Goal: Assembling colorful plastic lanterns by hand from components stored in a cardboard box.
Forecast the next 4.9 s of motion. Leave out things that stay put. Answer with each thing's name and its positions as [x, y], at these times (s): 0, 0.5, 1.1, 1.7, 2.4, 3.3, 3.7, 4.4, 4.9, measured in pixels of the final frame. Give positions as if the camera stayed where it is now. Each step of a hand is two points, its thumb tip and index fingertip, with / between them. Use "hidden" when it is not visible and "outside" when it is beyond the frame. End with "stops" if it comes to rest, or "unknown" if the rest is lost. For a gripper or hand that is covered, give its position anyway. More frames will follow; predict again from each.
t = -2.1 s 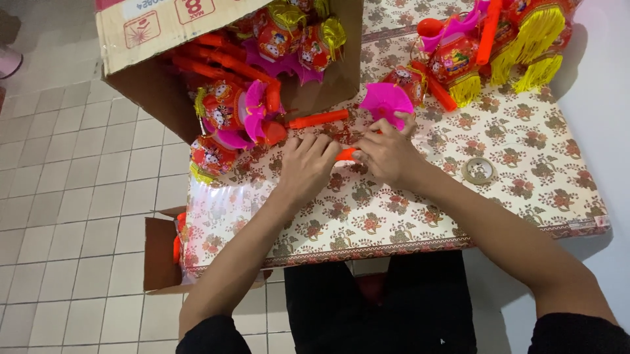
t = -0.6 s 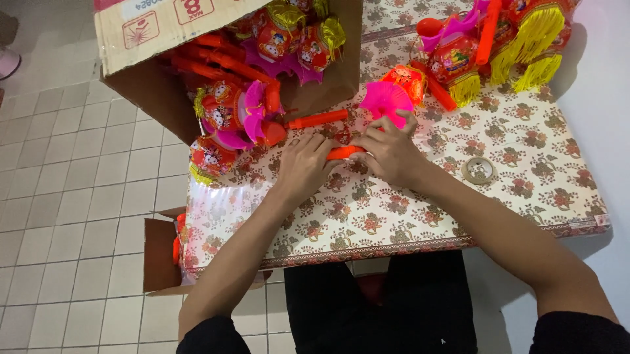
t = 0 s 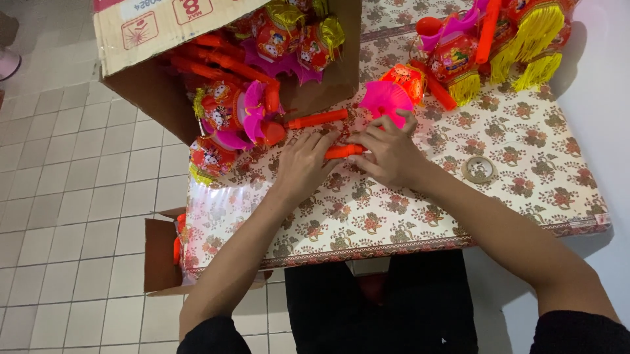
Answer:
left hand: [339, 160]/[337, 138] [339, 160]/[337, 136] [339, 159]/[337, 142] [339, 159]/[337, 146] [344, 167]/[341, 145] [340, 157]/[337, 151] [339, 168]/[334, 151] [342, 168]/[337, 147] [340, 155]/[333, 153]

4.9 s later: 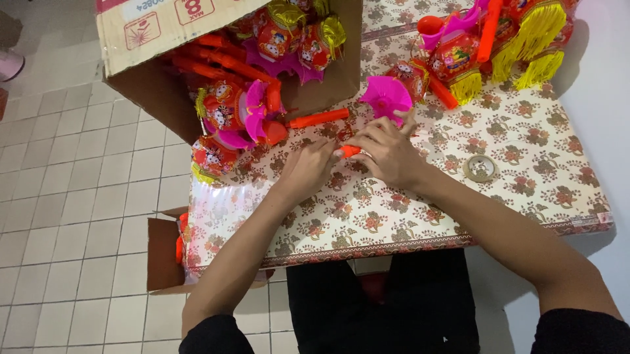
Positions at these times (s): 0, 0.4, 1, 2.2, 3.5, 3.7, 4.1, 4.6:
red lantern with pink canopy and yellow tassel: [397, 88] [397, 88] [403, 85] [416, 97] stops
orange lantern handle tube: [342, 152] [335, 153] [324, 143] [335, 158] [327, 148] [309, 137] [316, 140] [320, 129]
blue and white battery: hidden hidden [337, 133] [479, 159] stops
blue and white battery: hidden hidden hidden hidden hidden hidden [360, 141] [486, 156]
left hand: [341, 154]/[333, 153] [343, 165]/[336, 152] [337, 151]/[334, 137] [346, 164]/[345, 149] [349, 158]/[350, 147] [333, 147]/[338, 142] [332, 147]/[338, 142] [324, 139]/[325, 122]
right hand: [348, 157]/[349, 143] [350, 158]/[352, 143] [352, 154]/[352, 140] [479, 153]/[494, 146] [389, 146]/[369, 149] [360, 137]/[346, 145] [372, 141]/[363, 131] [502, 156]/[506, 150]

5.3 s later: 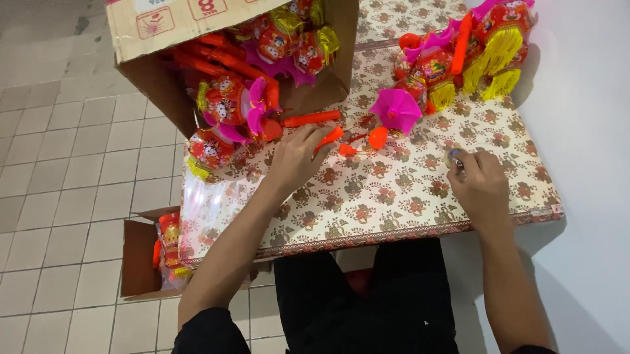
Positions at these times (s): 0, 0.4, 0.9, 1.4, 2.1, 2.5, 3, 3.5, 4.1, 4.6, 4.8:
orange lantern handle tube: [326, 139] [325, 134] [325, 146] [334, 147] [335, 152] [333, 152] [329, 146] [330, 145] [329, 147] [330, 149] [336, 148]
left hand: [334, 144]/[336, 130] [328, 141]/[332, 129] [327, 149]/[327, 142] [327, 152]/[332, 145] [335, 154]/[337, 151] [337, 161]/[336, 147] [335, 153]/[327, 143] [333, 152]/[325, 146] [336, 158]/[329, 143] [335, 160]/[328, 144] [334, 149]/[330, 153]
right hand: [456, 162]/[458, 158] [441, 163]/[447, 155] [349, 158]/[348, 144] [346, 152]/[342, 141] [347, 159]/[342, 151] [347, 155]/[346, 145] [354, 146]/[351, 137] [355, 145]/[352, 136] [353, 146]/[350, 139] stops

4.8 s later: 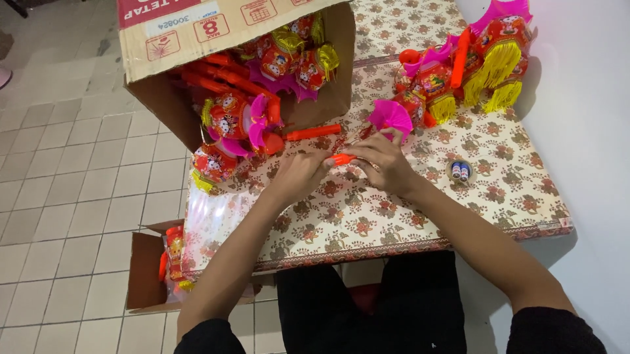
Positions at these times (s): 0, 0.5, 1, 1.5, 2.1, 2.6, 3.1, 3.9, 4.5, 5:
red lantern with pink canopy and yellow tassel: [400, 113] [400, 113] [400, 113] [380, 119] [373, 132] [370, 131] [373, 124] [395, 90] [391, 90] [388, 84]
orange lantern handle tube: [335, 160] [330, 159] [333, 161] [309, 138] [305, 138] [319, 144] [348, 146] [375, 110] [373, 109] [365, 115]
orange handle cap with cord and bulb: [348, 158] [351, 158] [350, 158] [328, 128] [309, 110] [323, 118] [338, 120] hidden hidden hidden
left hand: [332, 161]/[330, 165] [336, 167]/[330, 152] [339, 166]/[332, 160] [317, 145]/[312, 136] [301, 133]/[313, 121] [316, 143]/[325, 130] [345, 144]/[344, 130] [377, 105]/[355, 97] [378, 114]/[379, 120] [284, 152]/[281, 155]
right hand: [349, 161]/[347, 154] [351, 162]/[348, 153] [348, 162]/[348, 151] [391, 122]/[387, 98] [392, 121]/[379, 121] [383, 119]/[370, 117] [391, 113]/[394, 114] [395, 115]/[402, 83] [383, 122]/[395, 98] [343, 153]/[345, 141]

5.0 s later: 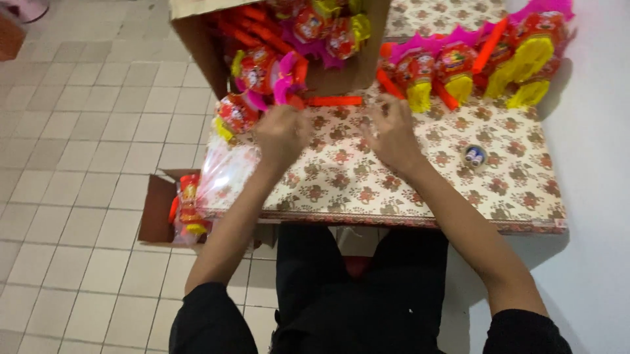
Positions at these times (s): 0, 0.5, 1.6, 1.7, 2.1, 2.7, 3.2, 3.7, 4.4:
red lantern with pink canopy and yellow tassel: [264, 72] [260, 76] [432, 46] [422, 59] [388, 84] [385, 93] stops
orange lantern handle tube: hidden hidden [353, 122] [353, 124] [354, 141] [354, 135] [352, 132] stops
orange handle cap with cord and bulb: hidden hidden [369, 123] [370, 124] [366, 143] [366, 135] stops
left hand: [304, 113]/[301, 116] [267, 116]/[234, 79] [337, 112]/[349, 107] [350, 126]/[351, 109] [351, 143]/[355, 134] [354, 142]/[352, 126] [347, 137]/[343, 130] [348, 136]/[348, 123] [346, 139]/[350, 122]
right hand: [360, 124]/[364, 112] [267, 109]/[268, 63] [447, 71]/[434, 59] [462, 55]/[440, 65] [401, 90]/[404, 95] [358, 136]/[363, 124] stops

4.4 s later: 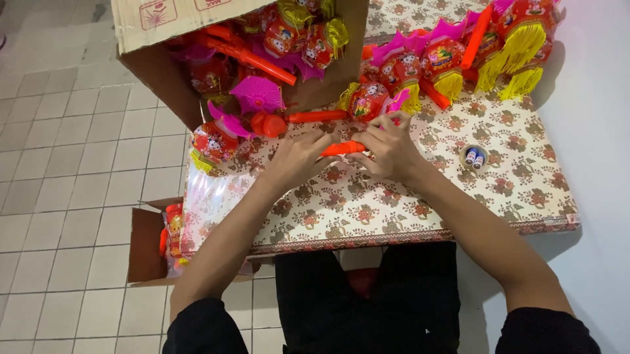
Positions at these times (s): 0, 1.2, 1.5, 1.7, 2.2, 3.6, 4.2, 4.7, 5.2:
blue and white battery: [471, 156] [471, 156] [471, 156] [471, 156] [471, 156] [477, 149] [363, 163] hidden hidden
blue and white battery: [478, 159] [478, 159] [478, 159] [478, 159] [478, 159] [487, 152] [367, 173] [371, 164] [358, 157]
left hand: [336, 158]/[338, 140] [340, 157]/[336, 141] [337, 149]/[333, 144] [342, 164]/[337, 141] [334, 144]/[330, 136] [344, 160]/[348, 148] [347, 169]/[351, 153] [350, 169]/[353, 154] [345, 165]/[347, 151]
right hand: [347, 156]/[355, 138] [349, 153]/[356, 137] [348, 153]/[354, 137] [350, 153]/[355, 137] [354, 149]/[362, 136] [474, 150]/[486, 139] [364, 171]/[367, 154] [356, 172]/[369, 153] [347, 164]/[359, 161]

